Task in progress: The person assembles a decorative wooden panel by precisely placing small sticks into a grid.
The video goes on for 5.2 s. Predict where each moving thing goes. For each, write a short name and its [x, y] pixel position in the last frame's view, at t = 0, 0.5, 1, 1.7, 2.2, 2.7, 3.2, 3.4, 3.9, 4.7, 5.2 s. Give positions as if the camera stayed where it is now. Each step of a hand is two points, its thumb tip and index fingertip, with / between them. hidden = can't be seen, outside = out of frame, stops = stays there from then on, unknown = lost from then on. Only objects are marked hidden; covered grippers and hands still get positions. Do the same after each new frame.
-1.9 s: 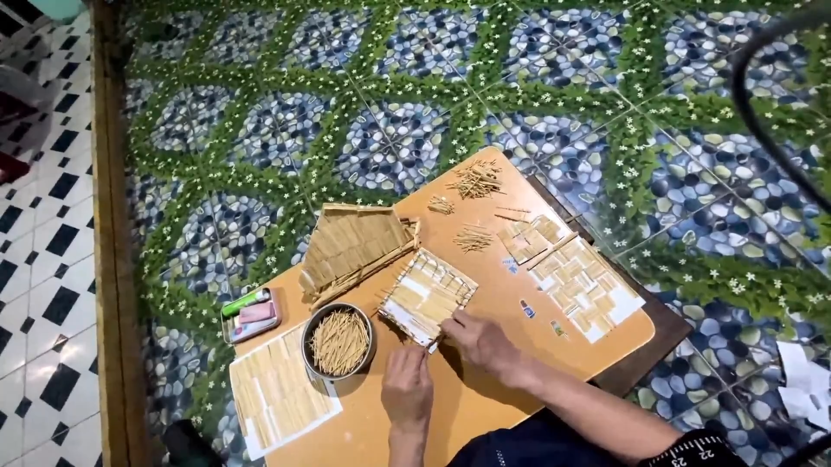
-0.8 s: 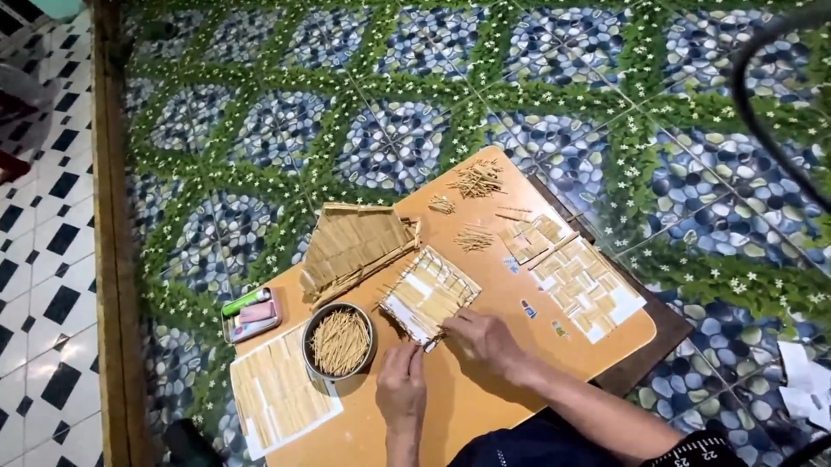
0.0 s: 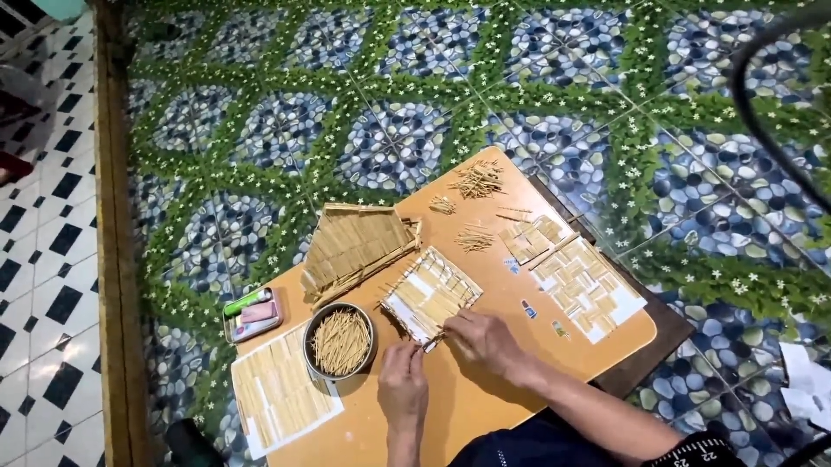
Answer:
left hand: [417, 352]/[420, 347] [411, 362]/[414, 352] [410, 370]/[413, 353] [414, 367]/[413, 359] [414, 369]/[413, 352] [413, 356]/[404, 346] [422, 357]/[411, 339] [421, 356]/[413, 342] [423, 356]/[414, 343] [425, 351]/[422, 345] [428, 351]/[425, 344]
right hand: [450, 331]/[448, 329] [447, 335]/[442, 331] [363, 329]/[372, 332] [349, 350]/[353, 351] [337, 345]/[351, 347] [448, 328]/[446, 326] [456, 335]/[455, 336] [453, 337]/[455, 337] [446, 337]/[450, 340] [446, 330]/[438, 331] [443, 332]/[438, 328]

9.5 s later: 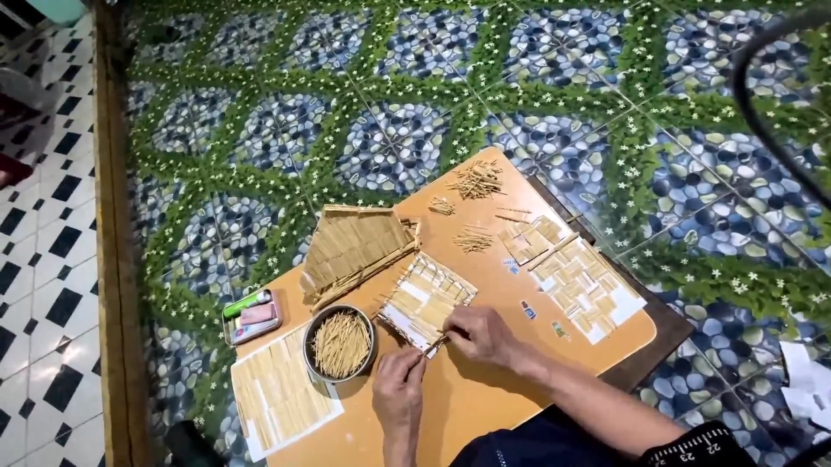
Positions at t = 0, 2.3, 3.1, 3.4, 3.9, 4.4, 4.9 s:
thin wooden stick: hidden hidden hidden hidden [340, 362] [431, 385] [444, 382]
left hand: [421, 363]/[420, 355] [559, 448]/[568, 436] [353, 360]/[348, 361] [348, 362]/[346, 364] [342, 365]/[342, 365] [416, 400]/[420, 396] [434, 392]/[436, 391]
right hand: [451, 334]/[450, 333] [460, 334]/[453, 332] [456, 332]/[452, 331] [457, 331]/[452, 331] [457, 332]/[451, 330] [461, 369]/[451, 356] [459, 376]/[459, 376]

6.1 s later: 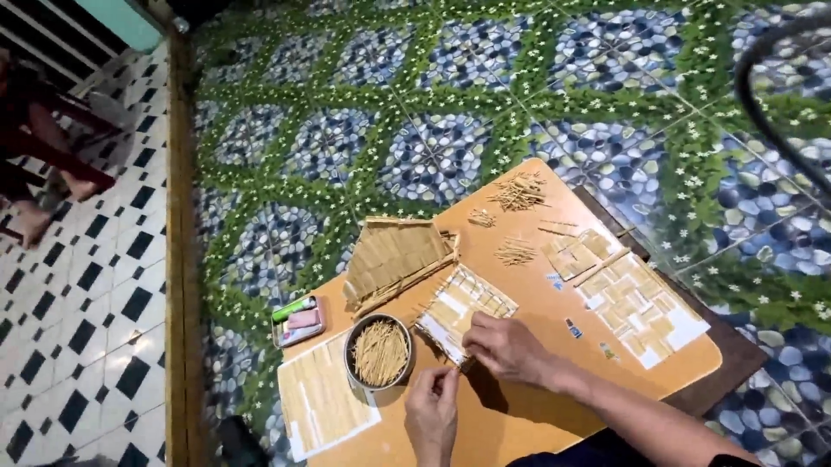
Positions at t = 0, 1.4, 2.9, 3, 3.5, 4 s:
square wooden stick panel: [466, 314] [466, 314] [467, 311] [468, 311] [480, 320] [484, 324]
left hand: [454, 375]/[453, 375] [464, 372]/[459, 365] [473, 368]/[470, 368] stops
right hand: [473, 346]/[473, 347] [475, 347]/[480, 351] [485, 358]/[489, 362] [485, 357]/[486, 358] [487, 355]/[484, 351] [490, 365]/[482, 352]

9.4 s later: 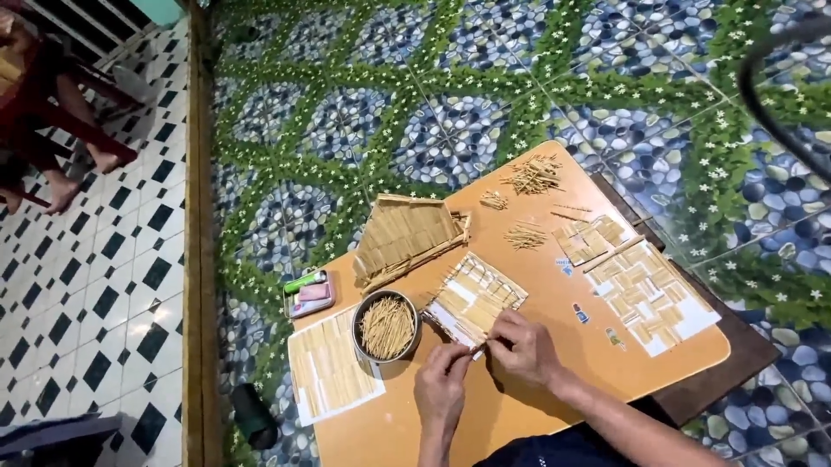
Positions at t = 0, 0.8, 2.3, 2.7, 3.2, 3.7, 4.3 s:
square wooden stick panel: [475, 301] [472, 303] [483, 317] [478, 311] [477, 317] stops
left hand: [465, 360]/[470, 352] [467, 359]/[469, 354] [445, 364]/[447, 345] [455, 386]/[444, 351] [458, 386]/[430, 352] [460, 382]/[441, 356] [466, 372]/[452, 352]
right hand: [493, 343]/[494, 342] [490, 338]/[493, 335] [522, 293]/[522, 291] [527, 290]/[528, 288] [525, 304]/[526, 304] stops

